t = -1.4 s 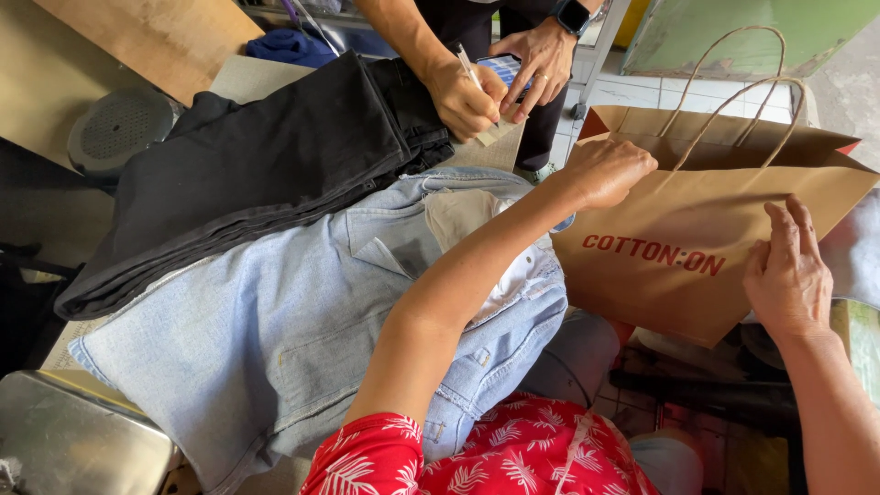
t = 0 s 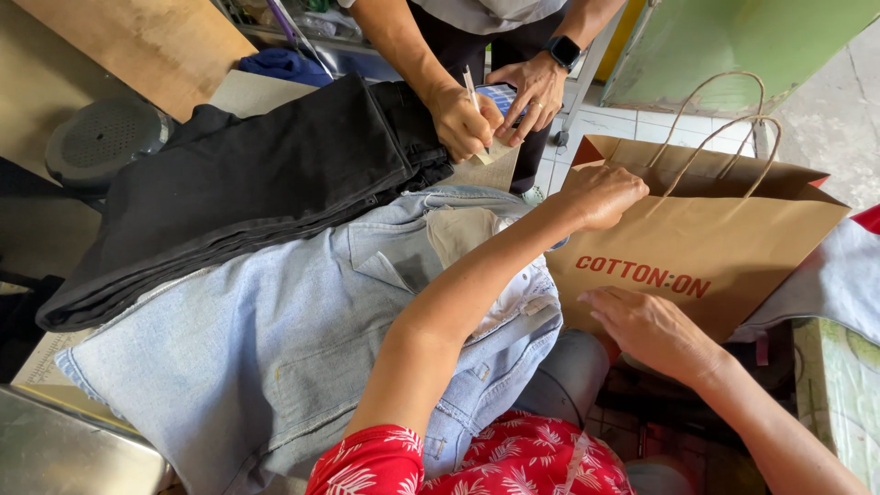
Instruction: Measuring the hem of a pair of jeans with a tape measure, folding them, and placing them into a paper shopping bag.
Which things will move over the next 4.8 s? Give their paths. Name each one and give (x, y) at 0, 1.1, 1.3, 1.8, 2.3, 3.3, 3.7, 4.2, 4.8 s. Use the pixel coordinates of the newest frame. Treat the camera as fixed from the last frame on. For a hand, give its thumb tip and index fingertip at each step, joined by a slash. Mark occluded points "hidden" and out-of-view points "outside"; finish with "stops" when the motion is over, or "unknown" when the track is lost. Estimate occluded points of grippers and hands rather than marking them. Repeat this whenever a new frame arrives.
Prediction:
right hand: (590, 310)/(587, 309) (556, 337)/(547, 315) (555, 339)/(547, 315) (554, 338)/(546, 314) (556, 343)/(545, 311) (557, 346)/(546, 313) (558, 346)/(546, 314) (541, 344)/(518, 320) (546, 197)/(543, 189)

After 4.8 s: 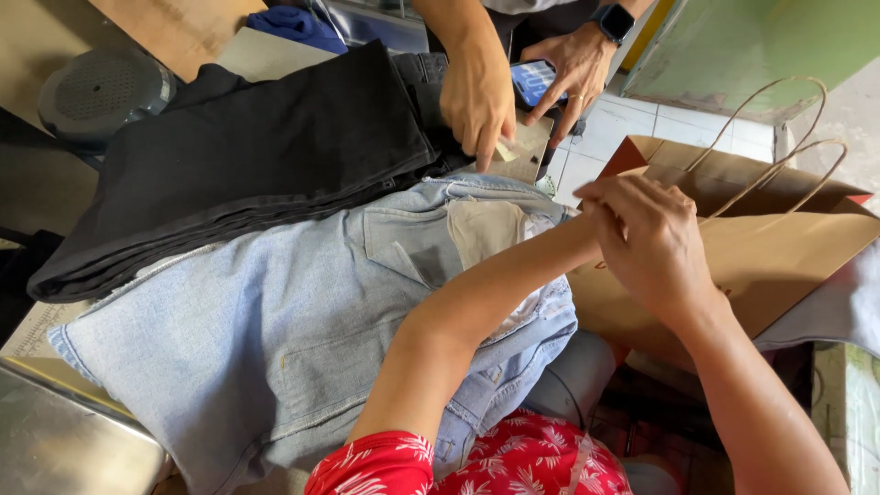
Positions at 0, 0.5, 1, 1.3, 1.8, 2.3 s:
brown Cotton On paper shopping bag: (729, 254) (735, 258) (738, 260) (736, 261) (703, 259) (724, 260)
small pale yellow paper note: (512, 148) (512, 148) (615, 154) (663, 158) (813, 227) (674, 231)
left hand: (648, 214)/(668, 221) (626, 209)/(642, 201) (654, 214)/(662, 195) (668, 226)/(672, 202) (643, 216)/(667, 209) (656, 244)/(682, 219)
right hand: (583, 205)/(580, 196) (607, 178)/(610, 130) (606, 173)/(619, 126) (682, 169)/(660, 137) (787, 239)/(825, 212) (666, 250)/(693, 213)

